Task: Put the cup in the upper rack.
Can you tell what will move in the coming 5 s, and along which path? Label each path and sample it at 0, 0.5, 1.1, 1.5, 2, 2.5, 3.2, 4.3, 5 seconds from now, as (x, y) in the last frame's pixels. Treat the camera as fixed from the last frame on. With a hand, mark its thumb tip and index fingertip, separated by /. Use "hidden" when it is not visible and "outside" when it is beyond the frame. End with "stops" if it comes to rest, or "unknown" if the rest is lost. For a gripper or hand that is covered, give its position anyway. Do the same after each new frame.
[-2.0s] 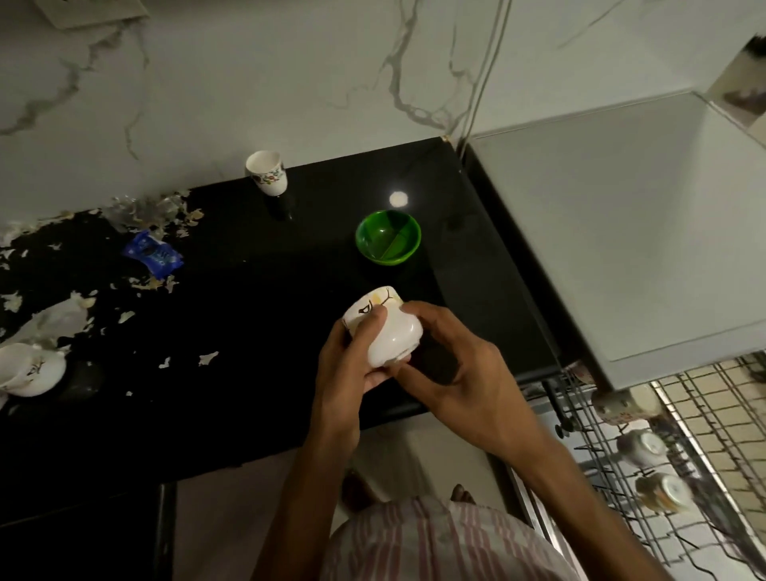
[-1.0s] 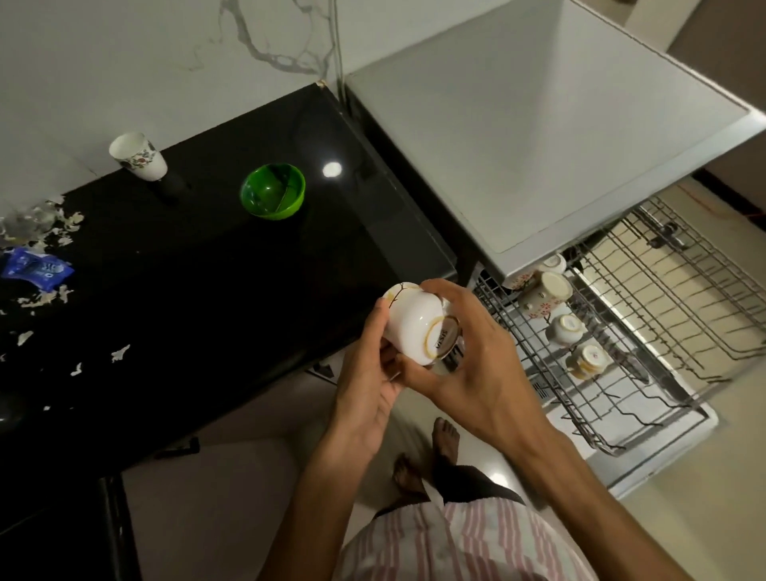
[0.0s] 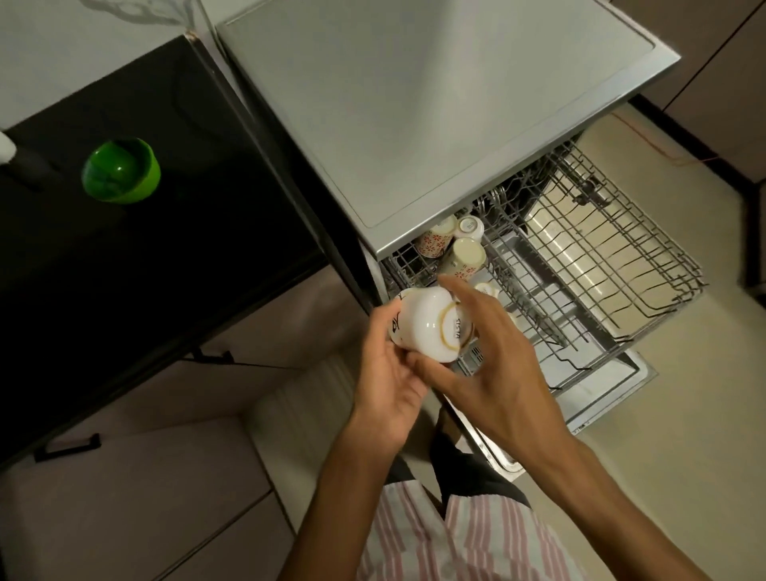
white teacup with black and gold pattern: (431, 323) (492, 303) (514, 251) (499, 246) (490, 251) (489, 256) (490, 255) (490, 255) hidden
left hand: (408, 305)/(438, 306) (469, 294)/(483, 299) (488, 267)/(488, 264) (480, 264)/(474, 258) (478, 266)/(474, 261) (476, 267)/(472, 263) (474, 259)/(471, 244) (65, 353)/(48, 333) outside
right hand: (413, 361)/(441, 281) (475, 330)/(494, 274) (505, 271)/(519, 233) (495, 264)/(499, 228) (490, 268)/(485, 236) (489, 276)/(489, 233) (492, 240)/(494, 222) (44, 326)/(58, 272) outside

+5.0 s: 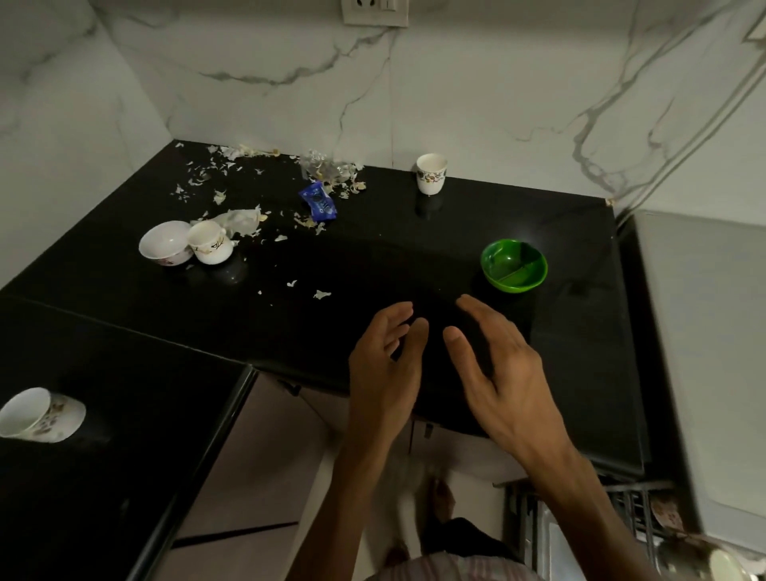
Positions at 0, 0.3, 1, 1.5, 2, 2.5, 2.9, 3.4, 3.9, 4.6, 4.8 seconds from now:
white teacup with black and gold pattern: (211, 242) (211, 242) (211, 242) (211, 242) (208, 241) (212, 241) (249, 244) (307, 256) (363, 282) (446, 349) (454, 375)
left hand: (423, 319)/(415, 298) (422, 263)/(412, 247) (316, 250)/(310, 239) (233, 254)/(224, 250) (213, 250)/(200, 239) (216, 243)/(210, 245) (227, 244)/(244, 251) (278, 244)/(301, 249) (336, 271)/(356, 273) (427, 321)/(440, 326) (446, 340)/(459, 345)
right hand: (456, 330)/(457, 293) (456, 261)/(455, 236) (339, 231)/(342, 216) (239, 236)/(252, 223) (198, 237)/(214, 227) (214, 231)/(225, 218) (237, 251)/(251, 216) (285, 265)/(313, 224) (342, 295)/(370, 246) (425, 376)/(465, 313) (430, 401)/(478, 341)

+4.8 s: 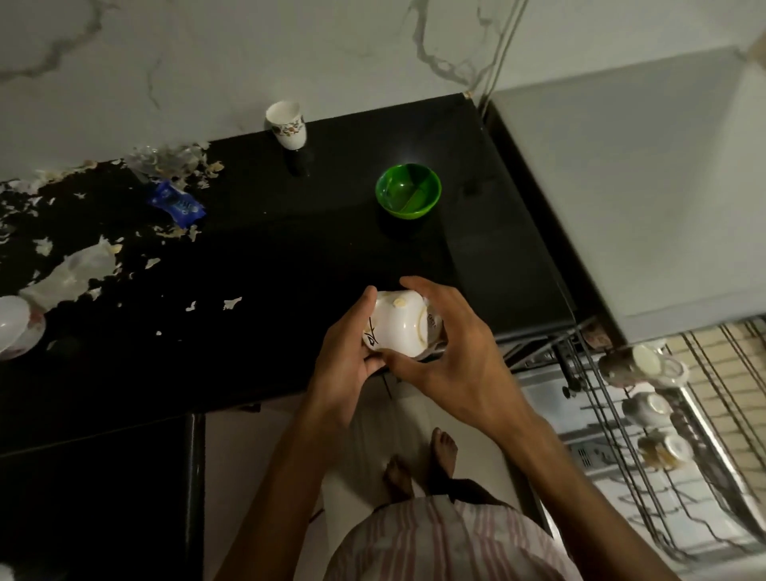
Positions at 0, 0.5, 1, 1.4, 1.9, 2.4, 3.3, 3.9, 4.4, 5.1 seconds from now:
white teacup with black and gold pattern: (400, 323) (528, 358) (720, 439) outside (756, 433) (713, 401) (697, 404) (689, 411) (697, 413) (695, 413)
left hand: (377, 295)/(392, 292) (492, 329)/(512, 328) (675, 415)/(691, 406) (731, 457)/(740, 447) (729, 416)/(739, 429) (691, 392)/(694, 399) (693, 400)/(681, 397) (681, 408)/(673, 401) (688, 407)/(681, 400) (699, 413)/(693, 392)
right hand: (388, 361)/(408, 283) (507, 393)/(559, 322) (721, 475)/outside (765, 501)/outside (724, 440)/outside (692, 413)/(721, 387) (684, 420)/(702, 389) (673, 426)/(697, 397) (683, 423)/(714, 395) (759, 409)/(760, 389)

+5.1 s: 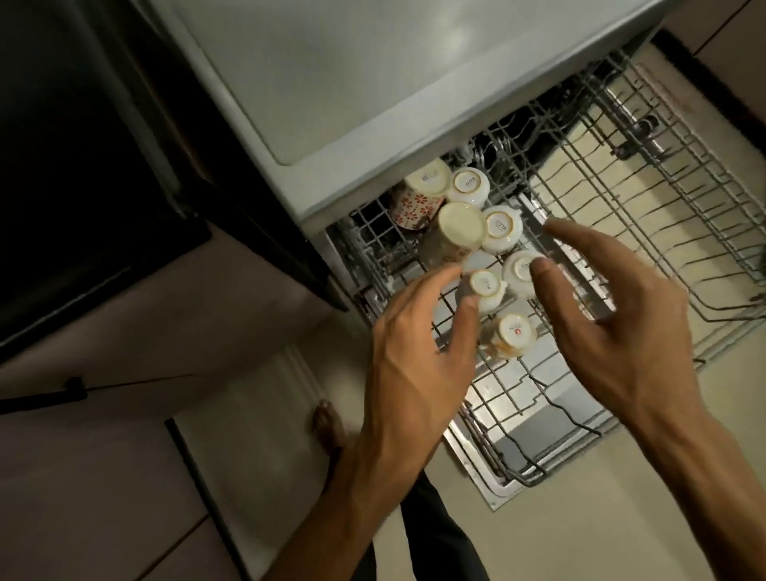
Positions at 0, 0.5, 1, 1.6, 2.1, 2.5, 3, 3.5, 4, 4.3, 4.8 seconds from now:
left hand: (467, 298)/(459, 262) (131, 282)/(104, 223) outside unknown
right hand: (544, 259)/(552, 219) (169, 253)/(186, 156) unknown

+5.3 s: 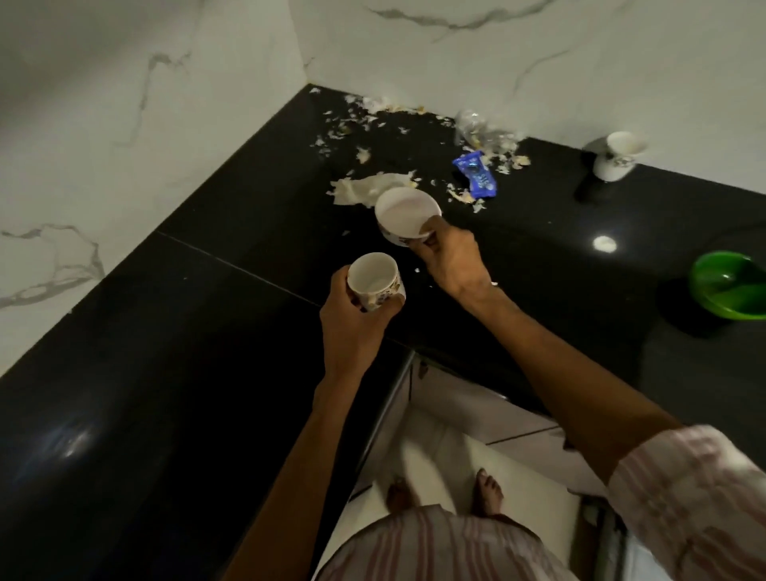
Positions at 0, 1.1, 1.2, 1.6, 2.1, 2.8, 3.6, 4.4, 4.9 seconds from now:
white mug with colourful floral band: (376, 281) (634, 319) (639, 320) (675, 334) (754, 399) outside outside outside outside
white bowl with red flower print: (407, 216) (661, 297) (661, 298) (661, 301) (661, 301) (661, 301) (661, 301) hidden hidden
left hand: (407, 296)/(365, 263) (660, 344)/(621, 295) (669, 346)/(627, 296) (702, 364)/(657, 311) outside/(749, 371) outside outside outside outside
right hand: (420, 245)/(428, 232) (662, 333)/(674, 327) (665, 336)/(677, 326) (723, 365)/(713, 354) outside/(739, 399) outside outside outside outside

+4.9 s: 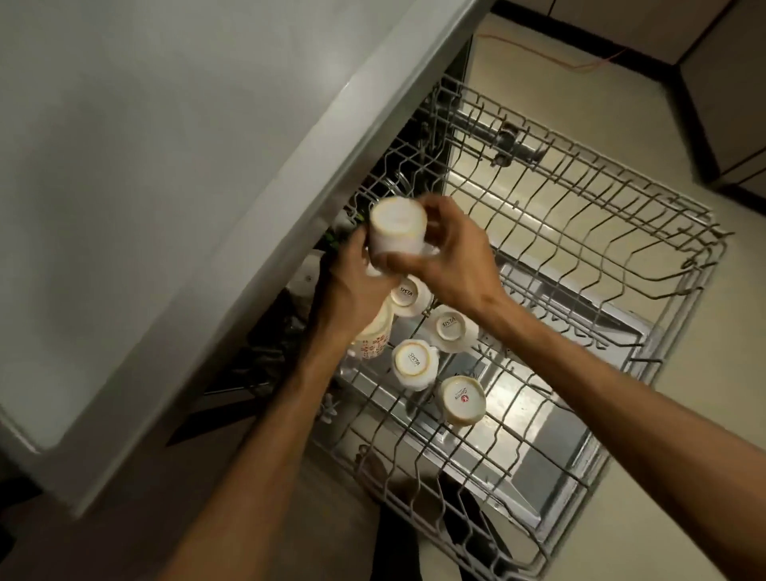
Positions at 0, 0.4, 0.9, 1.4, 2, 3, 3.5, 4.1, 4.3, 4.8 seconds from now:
white mug with colourful floral band: (396, 231) (382, 194) (381, 201) (378, 215) (374, 221) stops
left hand: (410, 275)/(382, 229) (365, 220)/(368, 199) (372, 223)/(366, 202) (369, 231)/(362, 200) (364, 231)/(371, 216) (370, 232)/(356, 214) (394, 315)/(378, 270) (140, 526)/(83, 449) outside unknown
right hand: (378, 262)/(414, 205) (374, 220)/(392, 170) (374, 226)/(392, 185) (379, 245)/(381, 201) (384, 238)/(381, 201) (394, 254)/(403, 205) (418, 303)/(416, 261) (179, 504)/(202, 368) outside/(39, 546) unknown

